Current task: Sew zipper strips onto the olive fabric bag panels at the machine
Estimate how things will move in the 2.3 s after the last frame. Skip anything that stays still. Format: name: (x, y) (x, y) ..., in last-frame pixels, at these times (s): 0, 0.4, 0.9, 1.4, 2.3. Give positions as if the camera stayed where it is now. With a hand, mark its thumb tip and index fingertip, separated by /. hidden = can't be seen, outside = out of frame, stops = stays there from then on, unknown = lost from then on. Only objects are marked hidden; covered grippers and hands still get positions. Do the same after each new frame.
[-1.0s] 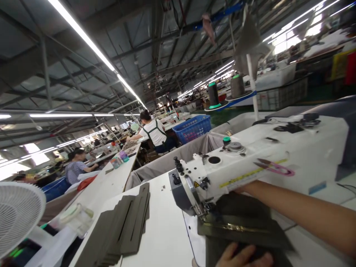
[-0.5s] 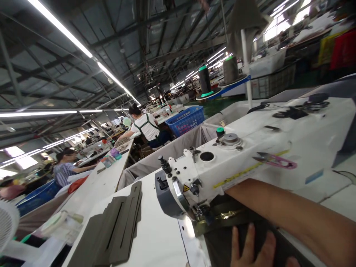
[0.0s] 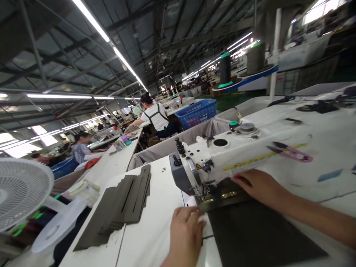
olive fabric panel with gold zipper: (253, 226) (246, 223) (246, 224) (244, 218) (244, 207)
left hand: (203, 219)/(208, 216) (202, 209)/(208, 213) (204, 209)/(208, 211) (205, 205)/(207, 207) (201, 205)/(206, 206)

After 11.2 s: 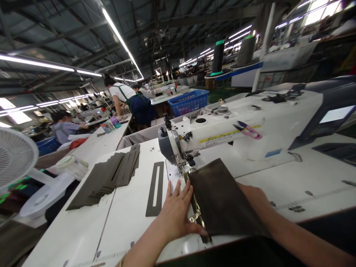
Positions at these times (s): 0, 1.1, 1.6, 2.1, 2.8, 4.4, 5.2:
olive fabric panel with gold zipper: (221, 202) (215, 200) (213, 192) (209, 189) (215, 205) (220, 191) (210, 179)
olive slotted zipper strip: (156, 188) (156, 188) (161, 208) (173, 211) (194, 215) (193, 194) (192, 193)
left hand: (211, 240)/(195, 185) (209, 244)/(200, 208) (166, 233)/(169, 217) unknown
right hand: (230, 192)/(226, 181) (198, 195)/(191, 181) (197, 196)/(186, 184) (196, 194)/(186, 182) (199, 205)/(186, 189) (194, 198)/(188, 182) (197, 186)/(184, 174)

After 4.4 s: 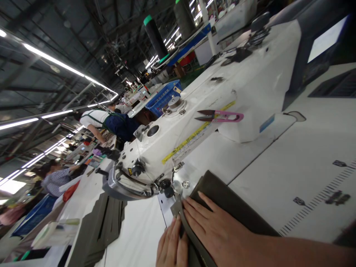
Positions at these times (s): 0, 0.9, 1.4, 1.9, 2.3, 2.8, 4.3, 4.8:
olive fabric panel with gold zipper: (225, 211) (208, 198) (204, 188) (208, 194) (205, 192) (210, 209) (199, 187) (196, 181)
olive slotted zipper strip: (190, 237) (197, 223) (194, 213) (198, 223) (195, 215) (188, 216) (184, 200) (181, 193)
right hand: (194, 244)/(181, 216) (196, 212)/(173, 204) (199, 212)/(176, 205) (197, 212)/(178, 202) (190, 208)/(171, 200) outside/(197, 264) (190, 221)/(180, 224) (185, 210)/(179, 214)

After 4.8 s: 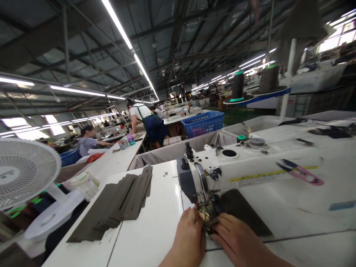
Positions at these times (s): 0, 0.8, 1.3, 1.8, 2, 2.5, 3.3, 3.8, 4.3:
olive fabric panel with gold zipper: (238, 211) (234, 213) (234, 210) (241, 211) (238, 210) (235, 212) (234, 206) (233, 206) (231, 204)
olive slotted zipper strip: (210, 214) (213, 224) (215, 222) (218, 222) (217, 225) (214, 221) (210, 215) (210, 215) (206, 213)
left hand: (203, 228)/(209, 217) (212, 240)/(216, 233) (210, 238)/(216, 233) (210, 237)/(219, 229) (209, 238)/(218, 230) (212, 239)/(217, 236) (207, 221)/(210, 221) (203, 221)/(207, 223) (204, 218)/(205, 222)
right hand: (217, 230)/(209, 230) (214, 210)/(214, 218) (214, 204)/(215, 210) (215, 200)/(217, 205) (217, 207)/(217, 210) (225, 247)/(223, 256) (221, 227)/(212, 230) (223, 221)/(215, 226) (218, 216)/(209, 216)

